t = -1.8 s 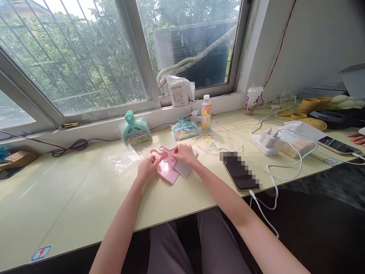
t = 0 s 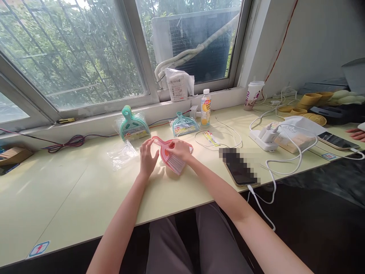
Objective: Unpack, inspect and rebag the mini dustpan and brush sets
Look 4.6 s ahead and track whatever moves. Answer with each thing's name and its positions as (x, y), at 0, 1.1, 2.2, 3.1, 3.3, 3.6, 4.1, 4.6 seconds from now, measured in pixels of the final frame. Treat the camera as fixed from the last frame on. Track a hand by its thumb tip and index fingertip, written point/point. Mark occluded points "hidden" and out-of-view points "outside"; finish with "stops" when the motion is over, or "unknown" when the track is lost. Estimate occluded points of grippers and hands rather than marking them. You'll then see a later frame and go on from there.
pink dustpan: (174, 155) (158, 149) (155, 150) (158, 148) (158, 149) (158, 148) (153, 144) (158, 145)
pink brush with white bristles: (173, 156) (157, 149) (155, 150) (157, 146) (157, 147) (157, 146) (151, 142) (156, 143)
colorful paper label: (210, 139) (211, 140) (156, 152) (164, 155) (164, 156) (163, 155) (159, 148) (165, 147)
left hand: (158, 150)/(158, 142) (150, 150)/(150, 148) (151, 147)/(152, 146) (158, 156)/(154, 144) (158, 156)/(155, 145) (158, 155)/(155, 146) (154, 153)/(150, 144) (141, 147)/(143, 146)
right hand: (167, 149)/(170, 148) (204, 138)/(200, 135) (165, 150)/(158, 139) (170, 148)/(172, 142) (170, 148)/(174, 142) (170, 149)/(174, 145) (166, 146)/(166, 143) (165, 150)/(167, 146)

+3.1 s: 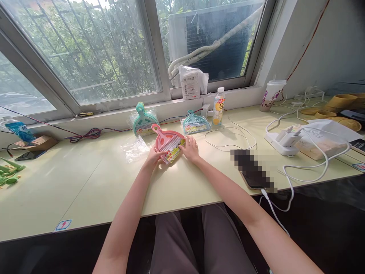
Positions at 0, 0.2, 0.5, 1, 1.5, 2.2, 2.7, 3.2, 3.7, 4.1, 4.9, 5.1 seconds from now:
pink dustpan: (169, 145) (169, 145) (169, 145) (164, 140) (169, 141) (170, 146) (165, 148) (169, 145) (173, 138) (166, 139) (169, 138) (170, 137)
pink brush with white bristles: (168, 142) (167, 143) (168, 142) (162, 138) (168, 139) (168, 146) (164, 147) (167, 143) (172, 137) (165, 138) (167, 135) (168, 135)
colorful paper label: (175, 151) (174, 152) (174, 152) (171, 144) (176, 144) (177, 148) (174, 149) (176, 146) (179, 142) (174, 143) (175, 141) (176, 141)
clear plastic bag: (135, 149) (135, 149) (135, 149) (135, 149) (135, 149) (140, 142) (140, 137) (146, 135) (158, 130) (159, 131) (165, 132) (167, 132)
left hand: (169, 152)/(165, 140) (169, 151)/(165, 141) (169, 151)/(165, 142) (165, 148)/(161, 139) (153, 142)/(154, 141) (147, 151)/(149, 144) (137, 151)/(136, 138) (143, 150)/(146, 135) (159, 145)/(159, 139) (152, 139)/(151, 134) (165, 145)/(159, 134) (167, 148)/(157, 134)
right hand: (180, 145)/(182, 139) (180, 145)/(184, 140) (180, 146)/(184, 142) (176, 143)/(177, 139) (175, 146)/(177, 143) (177, 151)/(175, 145) (175, 152)/(173, 147) (176, 149)/(175, 144) (177, 145)/(179, 141) (173, 146)/(174, 143) (175, 145)/(175, 142) (176, 145)/(176, 141)

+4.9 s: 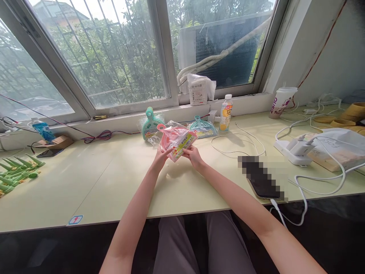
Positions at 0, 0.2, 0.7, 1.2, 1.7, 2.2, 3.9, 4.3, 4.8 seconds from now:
pink dustpan: (177, 142) (178, 141) (180, 139) (180, 138) (179, 138) (177, 140) (179, 147) (179, 142) (195, 136)
pink brush with white bristles: (175, 139) (176, 139) (178, 137) (179, 137) (177, 136) (176, 138) (178, 145) (179, 140) (195, 134)
colorful paper label: (182, 145) (183, 145) (185, 143) (186, 144) (184, 144) (182, 146) (181, 153) (181, 149) (196, 142)
clear plastic bag: (174, 136) (175, 136) (178, 137) (179, 138) (179, 138) (177, 140) (178, 147) (179, 143) (195, 136)
left hand: (173, 148)/(167, 138) (175, 151)/(165, 137) (177, 148)/(172, 139) (177, 149)/(181, 146) (174, 146)/(176, 143) (175, 149)/(173, 144) (170, 147)/(175, 148) (175, 152)/(173, 148) (167, 147)/(163, 144)
right hand: (182, 149)/(183, 146) (183, 149)/(183, 145) (184, 147)/(185, 145) (185, 146)/(186, 144) (183, 147)/(185, 145) (183, 148)/(184, 145) (191, 149)/(190, 143) (192, 147)/(194, 142) (207, 139)/(208, 134)

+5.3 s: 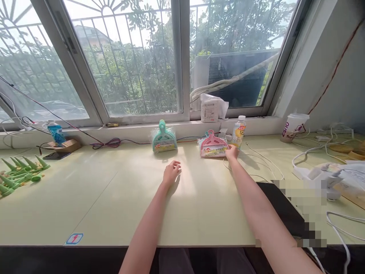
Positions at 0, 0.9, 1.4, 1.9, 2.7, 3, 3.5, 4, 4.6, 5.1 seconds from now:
mint green dustpan: (164, 141) (164, 141) (164, 141) (164, 141) (171, 155) (184, 163) (181, 158) (184, 157) (179, 153) (177, 153)
mint brush with blue bristles: (164, 139) (164, 139) (164, 139) (164, 139) (171, 154) (183, 160) (180, 156) (183, 156) (178, 153) (177, 152)
colorful paper label: (165, 147) (165, 147) (165, 147) (165, 147) (174, 163) (185, 172) (187, 169) (196, 167) (197, 164) (229, 159)
clear plastic bag: (164, 141) (164, 141) (164, 141) (164, 141) (171, 157) (184, 164) (181, 158) (185, 158) (180, 154) (178, 153)
left hand: (180, 166)/(181, 165) (177, 166)/(181, 166) (156, 163)/(159, 161) (157, 163)/(159, 161) (165, 156)/(161, 154) (178, 160)/(176, 161) (173, 158)/(171, 158) (175, 159)/(174, 158) (171, 158)/(171, 158) (170, 158)/(170, 157)
right hand: (226, 150)/(226, 147) (222, 149)/(225, 144) (176, 151)/(178, 145) (177, 150)/(177, 149) (186, 161)/(185, 159) (200, 167)/(195, 160) (194, 167)/(195, 172) (199, 163)/(202, 159) (211, 160)/(210, 159) (233, 163)/(238, 160)

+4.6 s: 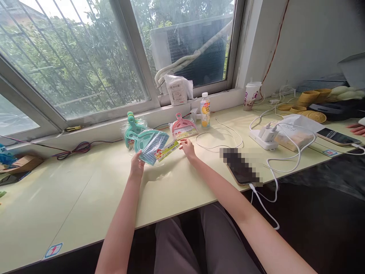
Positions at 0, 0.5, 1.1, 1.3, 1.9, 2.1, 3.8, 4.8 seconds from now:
mint green dustpan: (151, 144) (148, 144) (154, 144) (161, 145) (167, 148) (173, 143) hidden (163, 161)
mint brush with blue bristles: (150, 144) (148, 143) (153, 144) (160, 145) (167, 148) (172, 142) (188, 151) (193, 154)
colorful paper label: (168, 150) (197, 138) (208, 142) stops
clear plastic bag: (150, 145) (148, 144) (153, 144) (157, 145) (143, 151) hidden (119, 160) (119, 160)
left hand: (142, 151)/(141, 150) (140, 151)/(139, 150) (145, 150)/(145, 149) (149, 151)/(154, 152) (130, 158)/(133, 158) unknown
right hand: (180, 143)/(179, 142) (200, 140)/(205, 136) (170, 144)/(171, 146) (172, 146)/(175, 144) (176, 144)/(179, 140) (182, 142)/(184, 138) (187, 141)/(186, 145) (185, 149)/(187, 148)

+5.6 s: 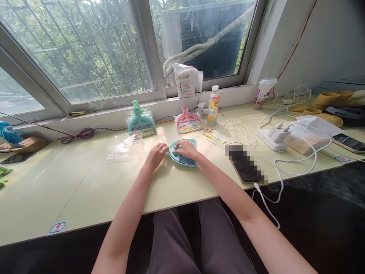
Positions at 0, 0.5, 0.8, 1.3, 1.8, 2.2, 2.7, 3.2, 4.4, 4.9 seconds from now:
mint green dustpan: (182, 153) (183, 154) (181, 153) (168, 145) (167, 145) (164, 140) (164, 139) (165, 141) (171, 136) (168, 137)
mint brush with blue bristles: (182, 155) (183, 156) (178, 153) (167, 145) (166, 144) (162, 139) (163, 137) (164, 139) (169, 134) (167, 135)
colorful paper label: (214, 138) (214, 138) (214, 138) (213, 137) (195, 127) (167, 146) (170, 144) (172, 143) (176, 139) (174, 141)
clear plastic bag: (124, 148) (124, 148) (124, 148) (124, 148) (124, 148) (124, 148) (124, 148) (122, 150) (140, 127) (145, 122)
left hand: (163, 152)/(168, 151) (162, 153)/(167, 154) (167, 143)/(167, 139) (161, 145)/(161, 145) (161, 145)/(161, 142) (160, 145)/(160, 139) (164, 145)/(159, 140) (131, 154)/(133, 148) (142, 148)/(149, 135) (145, 142)/(136, 131)
right hand: (174, 151)/(176, 150) (174, 153)/(176, 151) (176, 143)/(177, 141) (204, 139)/(206, 133) (191, 130)/(186, 125) (168, 149)/(162, 148) (172, 144)/(173, 139) (174, 143)/(176, 140) (178, 140)/(181, 138) (174, 141)/(178, 139)

